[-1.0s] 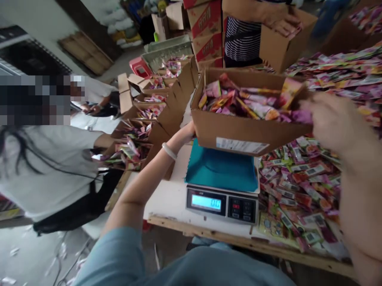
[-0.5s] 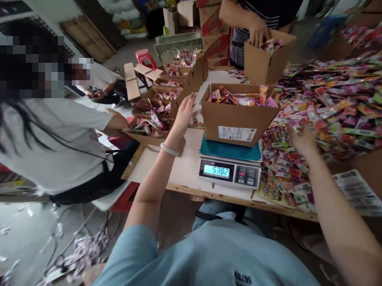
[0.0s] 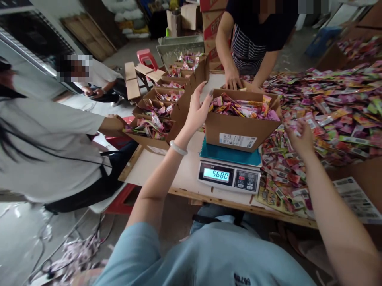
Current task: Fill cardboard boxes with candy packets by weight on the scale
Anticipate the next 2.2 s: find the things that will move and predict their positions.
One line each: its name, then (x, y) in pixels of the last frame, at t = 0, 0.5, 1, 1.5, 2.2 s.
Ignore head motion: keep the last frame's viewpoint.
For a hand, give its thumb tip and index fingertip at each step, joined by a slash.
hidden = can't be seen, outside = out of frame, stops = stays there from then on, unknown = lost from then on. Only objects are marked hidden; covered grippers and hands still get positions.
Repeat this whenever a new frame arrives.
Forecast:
bunch of pink and orange candy packets: hidden hidden (241, 103) (272, 69) (278, 59)
left hand: (208, 95)/(206, 84) (215, 99)/(214, 88) (209, 96)/(211, 86) stops

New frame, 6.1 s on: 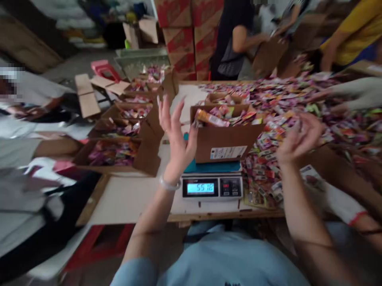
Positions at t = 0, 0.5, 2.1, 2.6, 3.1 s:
left hand: (195, 129)/(188, 105) (205, 124)/(205, 109) (190, 132)/(191, 120) (191, 134)/(192, 122) (186, 133)/(179, 118)

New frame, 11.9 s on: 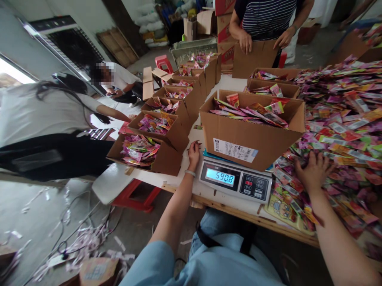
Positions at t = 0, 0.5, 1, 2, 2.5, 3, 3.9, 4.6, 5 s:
right hand: (297, 159)/(311, 153) (297, 159)/(311, 152) (296, 157)/(309, 152) (292, 152)/(303, 145) (292, 152)/(303, 146) (292, 153)/(303, 146) (295, 157)/(310, 151) (285, 156)/(298, 145) (288, 157)/(297, 148)

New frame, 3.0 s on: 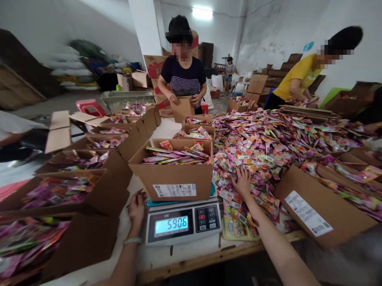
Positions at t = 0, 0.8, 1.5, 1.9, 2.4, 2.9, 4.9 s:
handful of colorful candy packets: hidden hidden hidden (237, 172) (241, 164) hidden hidden

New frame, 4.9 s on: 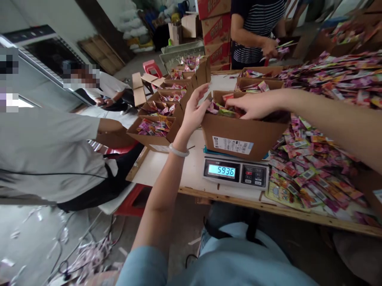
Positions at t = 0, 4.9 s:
open cardboard box of candy with white label: (260, 86) (232, 124)
left hand: (209, 99)/(210, 85) (191, 127)/(198, 124)
right hand: (264, 94)/(277, 119) (300, 73)/(305, 53)

